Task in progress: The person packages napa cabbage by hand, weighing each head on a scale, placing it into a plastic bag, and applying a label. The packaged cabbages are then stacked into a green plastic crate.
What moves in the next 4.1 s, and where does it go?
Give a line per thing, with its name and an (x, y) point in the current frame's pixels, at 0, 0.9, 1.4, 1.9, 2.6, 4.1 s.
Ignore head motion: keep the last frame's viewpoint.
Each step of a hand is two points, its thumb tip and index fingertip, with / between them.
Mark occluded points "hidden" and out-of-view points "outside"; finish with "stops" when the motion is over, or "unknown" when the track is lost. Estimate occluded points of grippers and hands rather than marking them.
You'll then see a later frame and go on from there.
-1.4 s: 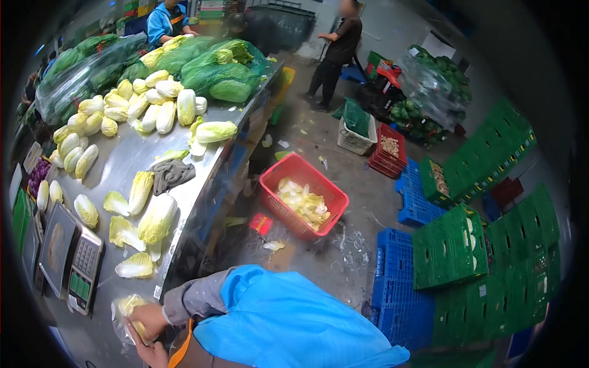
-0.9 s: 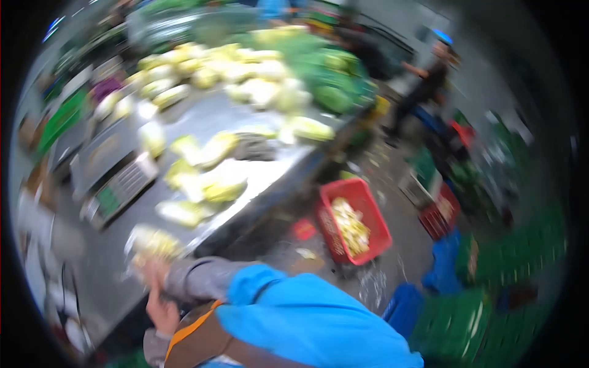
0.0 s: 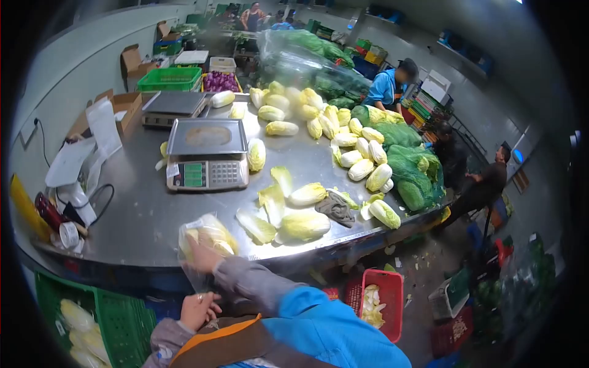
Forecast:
clear plastic bag of two napa cabbages: (210, 238) (193, 255) (207, 250) (190, 217) hidden (92, 320)
left hand: (211, 295)/(218, 302) (190, 283)/(194, 274) (185, 249)/(191, 264) (189, 240)/(174, 228) unknown
right hand: (188, 261)/(190, 238) (306, 276)/(295, 272) (231, 237)/(235, 239) (216, 216)/(212, 218) (89, 332)/(73, 323) (108, 255)/(104, 257)

